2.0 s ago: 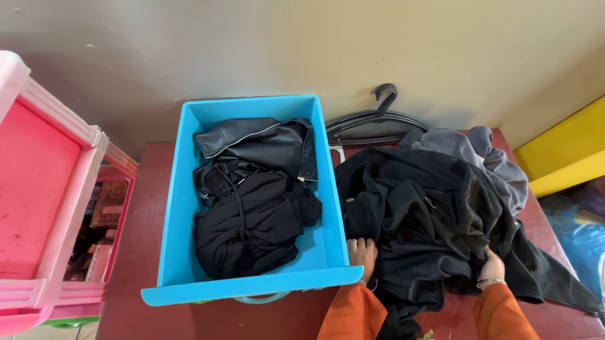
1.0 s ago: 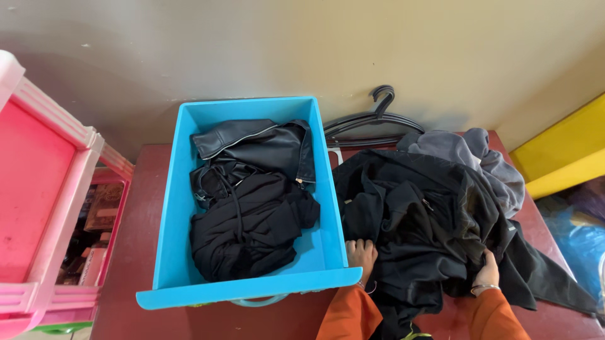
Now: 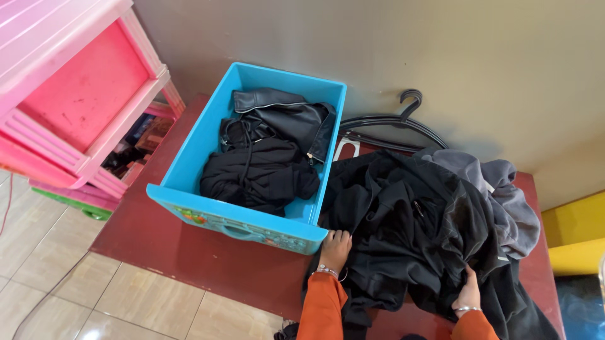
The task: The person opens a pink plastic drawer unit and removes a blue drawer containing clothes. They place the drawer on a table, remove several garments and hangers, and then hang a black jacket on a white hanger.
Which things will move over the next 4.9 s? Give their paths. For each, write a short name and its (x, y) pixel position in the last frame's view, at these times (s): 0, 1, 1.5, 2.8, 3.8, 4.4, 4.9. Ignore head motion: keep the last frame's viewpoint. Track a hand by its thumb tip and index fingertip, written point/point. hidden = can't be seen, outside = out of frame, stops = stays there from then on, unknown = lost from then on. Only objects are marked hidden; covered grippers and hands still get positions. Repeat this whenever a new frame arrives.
black zip jacket: (416, 231) (432, 236) (407, 217) (429, 236) (454, 228) (419, 235) (410, 231)
left hand: (350, 237)/(346, 238) (358, 262)/(352, 256) (369, 258)/(364, 231) (352, 198)/(343, 172) (385, 165)/(384, 155) (384, 225)/(377, 210) (383, 221)/(378, 206)
right hand: (468, 259)/(452, 253) (483, 219)/(515, 200) (419, 206)/(439, 185) (515, 250)/(516, 242) (529, 206)/(524, 191) (435, 197)/(441, 177) (426, 182)/(430, 168)

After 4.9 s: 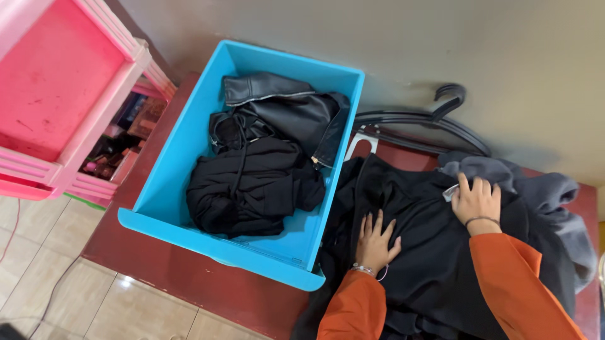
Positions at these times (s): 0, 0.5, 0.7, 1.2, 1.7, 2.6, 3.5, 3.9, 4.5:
black zip jacket: (430, 246) (430, 246) (430, 246) (430, 246) (430, 246) (452, 261) (439, 260) stops
white plastic hanger: (362, 145) (362, 145) (362, 145) (362, 145) (362, 145) (362, 145) (365, 147) (363, 144) (368, 132)
black plastic hanger: (430, 121) (430, 121) (430, 121) (427, 168) (483, 122) (528, 189) (460, 146) (462, 148) (493, 140)
left hand: (399, 238)/(394, 219) (395, 233)/(391, 214) (396, 231)/(392, 213) (396, 230)/(393, 211) (395, 229)/(392, 212) (362, 192)/(354, 178) (347, 157)/(342, 154) (350, 155)/(346, 157) (354, 145)/(353, 147)
right hand: (456, 189)/(462, 172) (447, 181)/(464, 143) (450, 176)/(469, 137) (466, 171)/(464, 169) (538, 152)/(544, 149) (567, 203)/(570, 199) (499, 159)/(504, 158) (502, 162)/(504, 157) (528, 161)/(536, 156)

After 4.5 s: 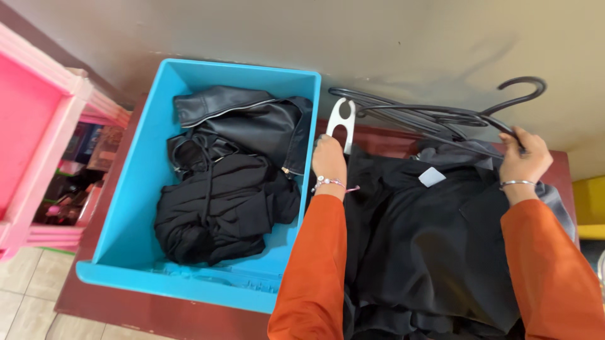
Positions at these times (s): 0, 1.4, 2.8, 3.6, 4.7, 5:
black zip jacket: (425, 246) (425, 246) (445, 260) (438, 245) (415, 220) (419, 220)
white plastic hanger: (341, 127) (387, 187) (454, 222) (452, 206) (444, 197) (446, 199)
black plastic hanger: (468, 121) (411, 136) stops
left hand: (328, 142)/(328, 145) (328, 215)/(338, 192) (333, 232)/(324, 209) (398, 308)/(400, 280) (391, 280)/(396, 251) (390, 263)/(389, 238)
right hand: (505, 138)/(512, 132) (406, 242)/(426, 186) (515, 256)/(500, 203) (468, 236)/(470, 185) (465, 193)/(464, 182) (467, 196)/(465, 183)

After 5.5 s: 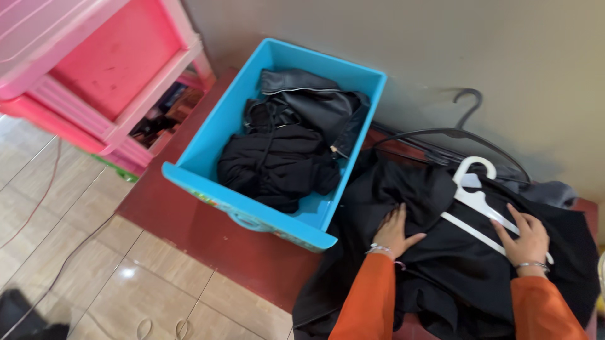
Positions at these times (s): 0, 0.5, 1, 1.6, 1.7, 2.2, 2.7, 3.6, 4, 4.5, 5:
black zip jacket: (449, 250) (450, 261) (460, 272) (478, 265) (482, 266) (480, 258) (457, 248) (443, 245) (448, 244) (437, 241) (439, 251)
white plastic hanger: (475, 210) (476, 216) (479, 216) (474, 208) (475, 206) (451, 198) (428, 174) (423, 166) stops
left hand: (423, 235)/(403, 201) (407, 242)/(413, 220) (485, 251)/(511, 246) (487, 233)/(518, 229) (489, 231)/(521, 227) (483, 224)/(506, 213) (464, 235)/(470, 223) (423, 225)/(418, 205) (437, 233)/(436, 207) (416, 266)/(418, 242) (363, 295)/(376, 292)
right hand: (494, 219)/(505, 206) (549, 243)/(582, 255) outside outside outside outside (462, 275)/(465, 235) (453, 226)/(458, 221) (434, 215)/(443, 215) (446, 237)/(459, 223) (488, 333)/outside

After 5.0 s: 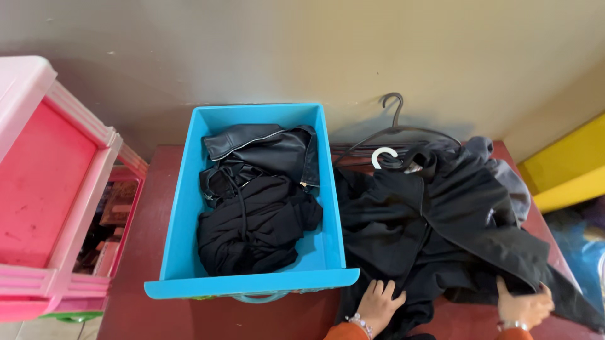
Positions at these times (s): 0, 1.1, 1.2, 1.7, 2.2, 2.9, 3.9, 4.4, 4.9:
black zip jacket: (430, 227) (436, 245) (436, 244) (419, 247) (423, 247) (428, 249) (427, 248) (432, 250) (433, 249)
left hand: (393, 300)/(403, 291) (426, 268)/(427, 256) (419, 257)/(422, 243) outside (447, 325)/(439, 317) outside/(455, 330) outside/(462, 335) outside outside
right hand: (499, 273)/(535, 280) outside outside outside outside outside outside outside outside

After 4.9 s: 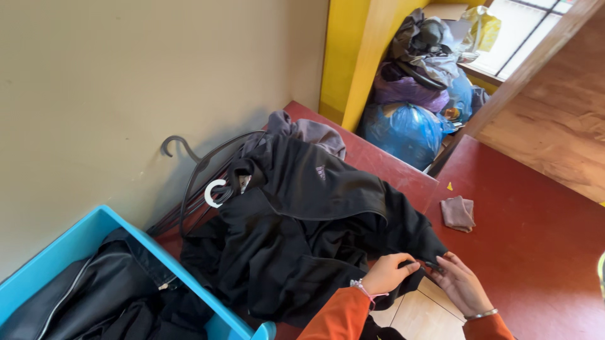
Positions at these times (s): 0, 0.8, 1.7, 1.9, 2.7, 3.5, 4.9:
left hand: (418, 265)/(416, 264) (426, 234)/(421, 238) (426, 225)/(422, 231) (426, 226)/(421, 233) (427, 228)/(426, 233) (430, 231)/(424, 236) (439, 236)/(439, 217)
right hand: (444, 259)/(441, 253) (436, 229)/(428, 221) (436, 227)/(433, 218) (435, 230)/(431, 221) (433, 230)/(433, 223) (436, 229)/(434, 224) (447, 228)/(443, 219)

